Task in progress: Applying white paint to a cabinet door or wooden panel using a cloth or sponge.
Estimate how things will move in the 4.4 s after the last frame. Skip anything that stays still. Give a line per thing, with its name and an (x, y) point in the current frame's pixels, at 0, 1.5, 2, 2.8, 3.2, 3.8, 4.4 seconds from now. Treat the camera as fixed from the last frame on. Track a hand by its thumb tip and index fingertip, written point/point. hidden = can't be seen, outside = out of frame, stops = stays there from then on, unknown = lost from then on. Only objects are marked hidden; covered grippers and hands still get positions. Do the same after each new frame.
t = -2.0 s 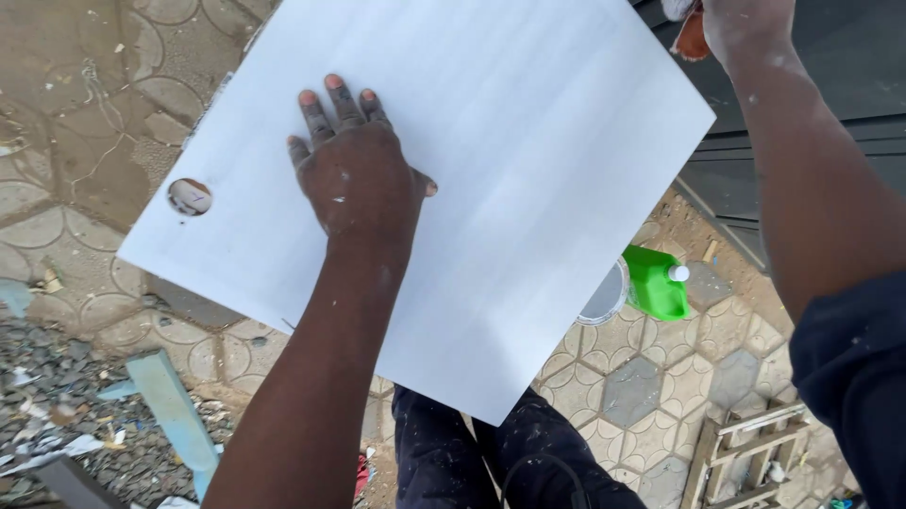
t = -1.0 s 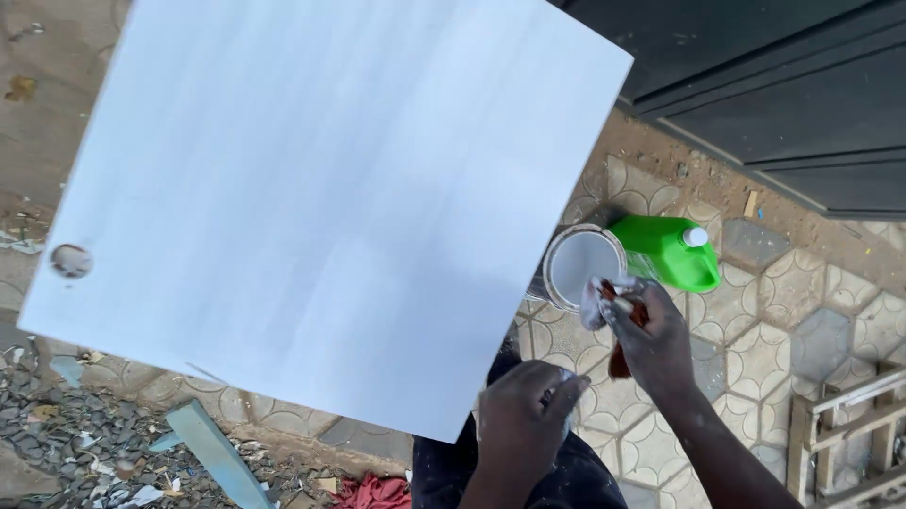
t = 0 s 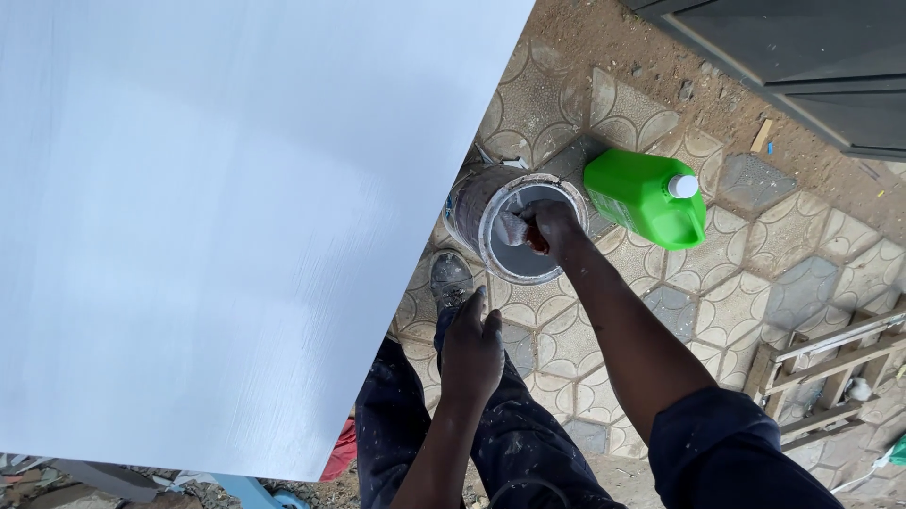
orange paint-soaked sponge pad: (518, 229) outside (57, 111) (79, 107) (15, 189) outside outside
left hand: (493, 312)/(488, 290) outside outside outside outside outside outside
right hand: (525, 208)/(516, 214) outside (34, 101)/(106, 150) (76, 105)/(55, 90) outside/(35, 209) outside outside

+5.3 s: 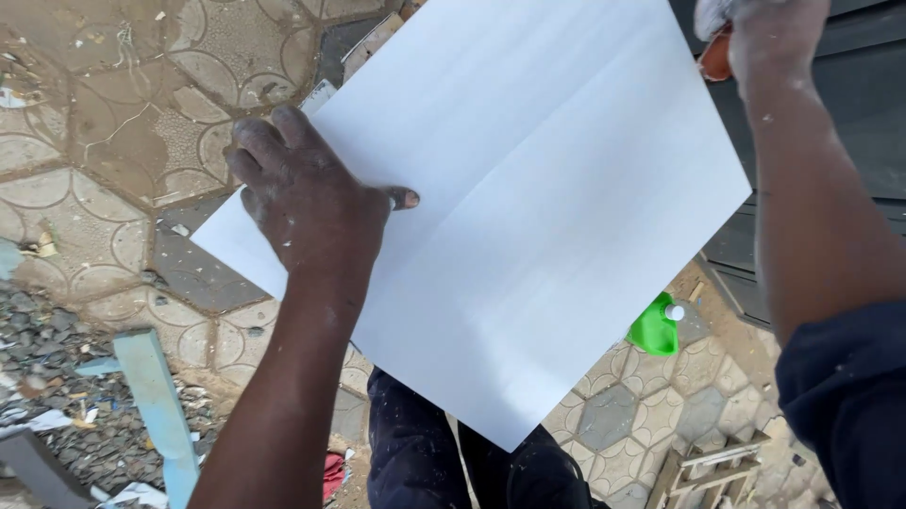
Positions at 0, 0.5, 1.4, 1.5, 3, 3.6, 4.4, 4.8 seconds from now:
orange paint-soaked sponge pad: (715, 31) (670, 184) (625, 337) (605, 325) (589, 319) (581, 337) (712, 329) (473, 200)
left hand: (420, 193)/(288, 124) (420, 192)/(290, 118) (642, 399)/(636, 390) (632, 389)/(622, 380) (595, 368)/(578, 343) (569, 370)/(556, 338) (652, 475)/(651, 472) (282, 190)/(262, 145)
right hand: outside (343, 414)/(338, 416) (619, 340)/(619, 325) (605, 320)/(605, 309) (591, 309)/(583, 308) (588, 321)/(583, 327) (733, 332)/(721, 295) (476, 182)/(484, 176)

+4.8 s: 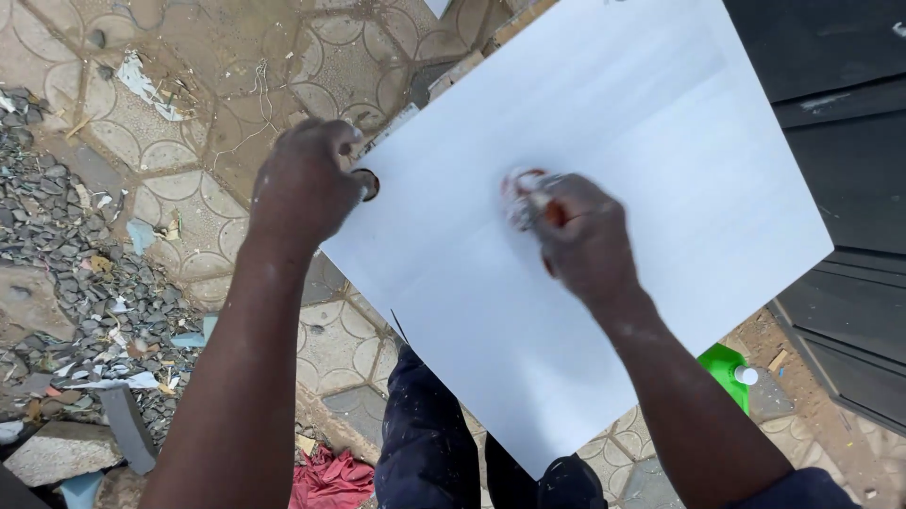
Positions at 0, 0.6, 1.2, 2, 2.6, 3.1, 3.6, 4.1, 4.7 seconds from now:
orange paint-soaked sponge pad: (531, 202) (664, 74) (487, 217) (472, 181) (339, 229) (697, 19) (641, 10) outside (625, 1)
left hand: (368, 177)/(359, 139) (356, 175)/(348, 150) (351, 169)/(350, 150) (355, 174)/(345, 148) (356, 177)/(344, 147) (357, 161)/(352, 149) (361, 170)/(345, 156) (366, 170)/(354, 156) (355, 154)/(342, 144)
right hand: (536, 186)/(544, 181) (657, 55)/(673, 100) (486, 223)/(477, 216) (478, 183)/(461, 179) (342, 260)/(322, 236) (689, 8)/outside (654, 16)/(654, 26) outside outside

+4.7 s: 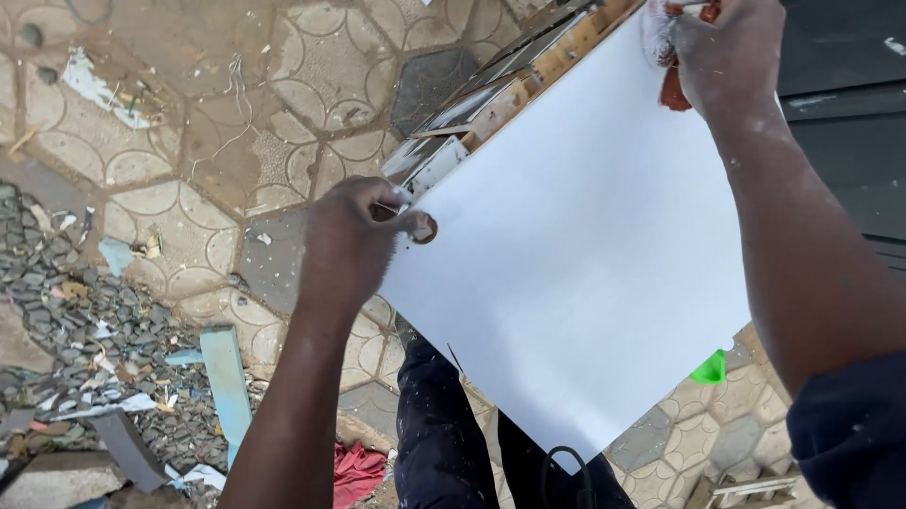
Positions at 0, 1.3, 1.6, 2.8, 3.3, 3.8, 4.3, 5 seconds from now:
orange paint-soaked sponge pad: (668, 42) (421, 345) (448, 178) (763, 431) (694, 399) (634, 335) (637, 339) (637, 354)
left hand: (425, 218)/(408, 206) (370, 300)/(365, 297) (352, 278)/(359, 281) outside (696, 436)/(683, 423) (675, 407)/(647, 386) (643, 390)/(626, 367) (631, 388)/(620, 357)
right hand: (679, 19)/(702, 14) (418, 351)/(433, 354) (423, 181)/(436, 184) (797, 428)/(771, 411) (698, 393)/(694, 381) (636, 330)/(636, 323) (642, 331)/(635, 328) (645, 344)/(642, 348)

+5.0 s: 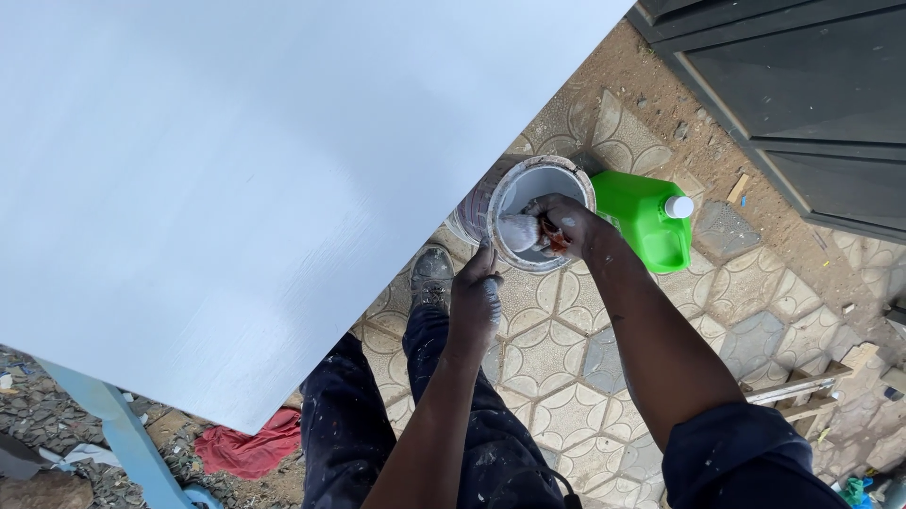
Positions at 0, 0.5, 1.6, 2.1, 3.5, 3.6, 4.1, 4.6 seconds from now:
orange paint-soaked sponge pad: (528, 232) (569, 285) (299, 308) outside (368, 203) (245, 365) outside outside
left hand: (504, 279)/(491, 238) (238, 374)/(241, 344) outside/(87, 456) outside/(106, 387) outside/(79, 368) outside/(27, 402) outside/(72, 399) (115, 364)/(206, 401)
right hand: (538, 216)/(533, 222) (582, 280)/(553, 246) (302, 322)/(328, 353) outside (368, 212)/(364, 199) (258, 394)/(214, 367) outside outside

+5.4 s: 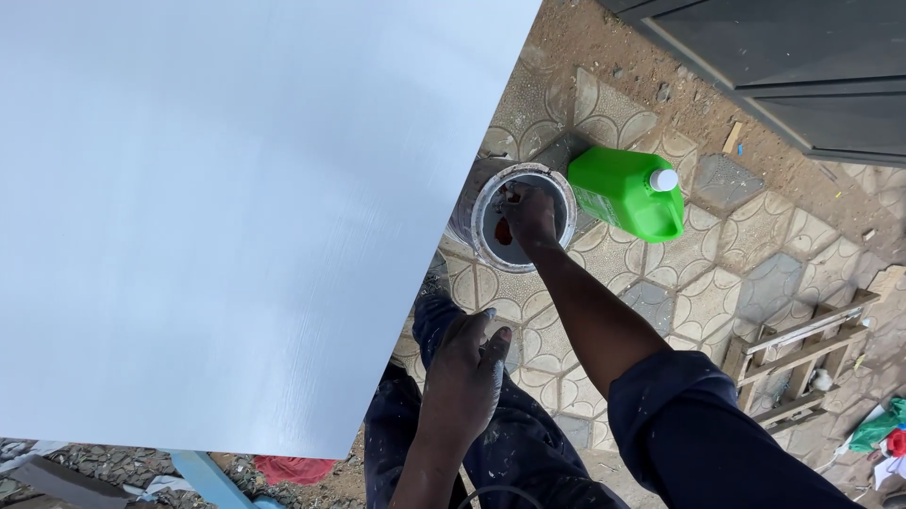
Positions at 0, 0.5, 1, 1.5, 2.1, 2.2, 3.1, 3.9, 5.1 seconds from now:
orange paint-soaked sponge pad: (505, 218) (512, 229) (529, 241) (521, 241) (474, 246) (388, 258) outside (270, 322) outside
left hand: (504, 331)/(495, 312) (494, 328)/(486, 308) (496, 336)/(486, 312) (489, 344)/(481, 320) outside outside/(49, 492) (39, 494)/(116, 488) outside outside/(2, 501)
right hand: (502, 203)/(504, 205) (523, 221)/(520, 223) (522, 228)/(525, 227) (521, 224)/(532, 228) (478, 258)/(467, 194) (390, 267)/(416, 225) outside (288, 332)/(315, 359) outside

